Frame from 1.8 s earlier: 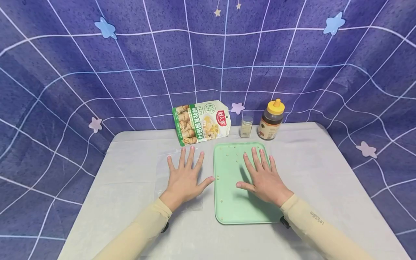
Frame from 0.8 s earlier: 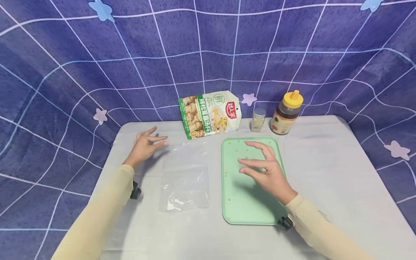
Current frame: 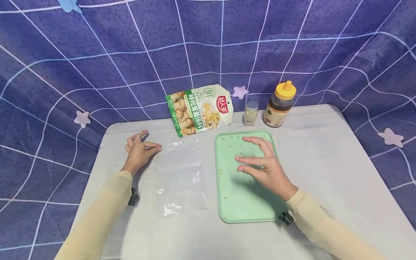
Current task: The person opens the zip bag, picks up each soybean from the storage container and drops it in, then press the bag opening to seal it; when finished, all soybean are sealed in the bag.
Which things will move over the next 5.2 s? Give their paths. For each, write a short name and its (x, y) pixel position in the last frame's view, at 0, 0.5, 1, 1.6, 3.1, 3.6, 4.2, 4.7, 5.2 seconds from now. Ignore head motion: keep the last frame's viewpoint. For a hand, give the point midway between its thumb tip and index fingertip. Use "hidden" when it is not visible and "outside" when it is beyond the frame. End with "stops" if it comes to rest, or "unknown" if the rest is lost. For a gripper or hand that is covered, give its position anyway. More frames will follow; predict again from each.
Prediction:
clear plastic zip bag: (181, 178) (189, 183) (194, 194) (196, 208) (196, 210) (198, 207) (195, 203) (192, 205) (193, 212)
left hand: (156, 148) (164, 149) (174, 160) (201, 176) (205, 183) (205, 187) (191, 184) (189, 171) (191, 182)
right hand: (234, 166) (234, 164) (216, 174) (209, 177) (216, 178) (220, 172) (202, 179) (204, 177) (206, 173)

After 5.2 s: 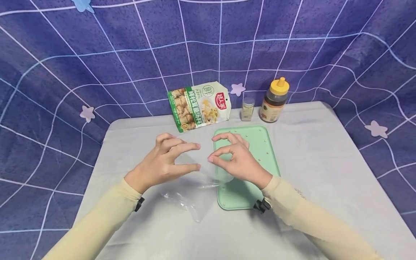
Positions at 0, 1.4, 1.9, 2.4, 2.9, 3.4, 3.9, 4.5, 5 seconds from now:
left hand: (193, 166) (171, 175) (158, 167) (165, 168) (167, 168) (180, 178) (166, 172) (170, 164) (169, 162)
right hand: (206, 160) (204, 169) (204, 172) (246, 175) (248, 175) (248, 172) (250, 173) stops

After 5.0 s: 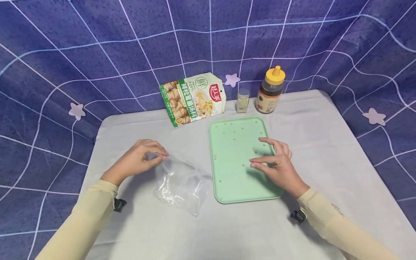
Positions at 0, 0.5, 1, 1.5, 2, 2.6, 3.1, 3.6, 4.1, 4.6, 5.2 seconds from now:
clear plastic zip bag: (183, 183) (187, 176) (191, 171) (189, 169) stops
soybean: (243, 165) (243, 165) (243, 165) (242, 165) (238, 164) (187, 144) (188, 152) (188, 152) (188, 152) (188, 152) hidden
soybean: (220, 181) (220, 181) (220, 181) (220, 181) (220, 181) (220, 181) (220, 181) (217, 181) (205, 148) (189, 143) hidden
left hand: (162, 158) (163, 156) (171, 157) (170, 155) (169, 153) (170, 151) stops
right hand: (248, 165) (246, 164) (242, 164) (240, 165) (234, 163) (183, 145) (213, 172) (212, 181) (200, 152) (185, 145) (215, 195)

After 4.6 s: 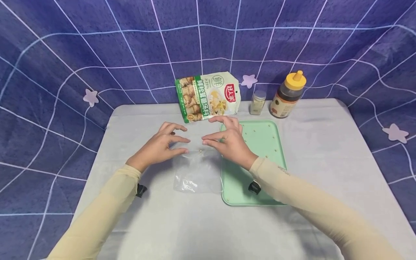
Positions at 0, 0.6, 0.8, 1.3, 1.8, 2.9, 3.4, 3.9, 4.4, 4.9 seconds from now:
soybean: (229, 200) (229, 200) (228, 199) (225, 193) (201, 141) hidden hidden hidden hidden hidden
soybean: (266, 156) (266, 156) (266, 156) (266, 156) hidden (264, 154) (257, 147) (200, 139) hidden hidden
right hand: (200, 143) (226, 197) (223, 199) (220, 191) (198, 142) (262, 154) (253, 149) (197, 140) (264, 127) (272, 148)

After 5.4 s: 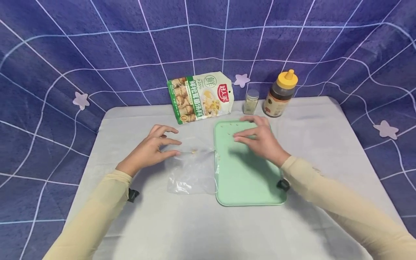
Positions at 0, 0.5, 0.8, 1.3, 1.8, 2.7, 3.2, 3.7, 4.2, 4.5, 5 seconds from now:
soybean: (234, 137) (195, 139) hidden hidden hidden hidden hidden hidden hidden hidden hidden
soybean: (239, 140) (239, 140) (239, 140) (239, 140) (239, 140) (239, 142) (238, 143) (212, 134) hidden hidden hidden
right hand: (231, 139) (193, 138) (237, 122) (263, 134) (262, 135) (216, 130) (235, 142) (207, 136) (199, 133) (232, 126) (235, 135)

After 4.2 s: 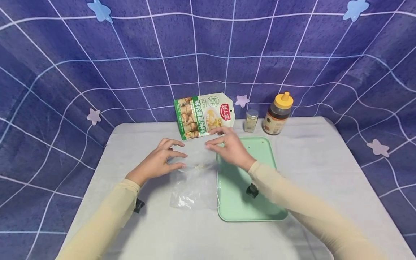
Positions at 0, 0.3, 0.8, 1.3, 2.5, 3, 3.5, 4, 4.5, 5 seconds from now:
soybean: (240, 147) (240, 147) (239, 149) (218, 144) hidden hidden hidden hidden hidden hidden
soybean: hidden hidden hidden hidden (247, 146) (247, 146) (196, 151) hidden hidden hidden
right hand: (203, 146) (233, 141) (236, 149) (215, 145) (244, 145) (243, 146) (194, 151) (252, 135) (257, 139) (259, 141)

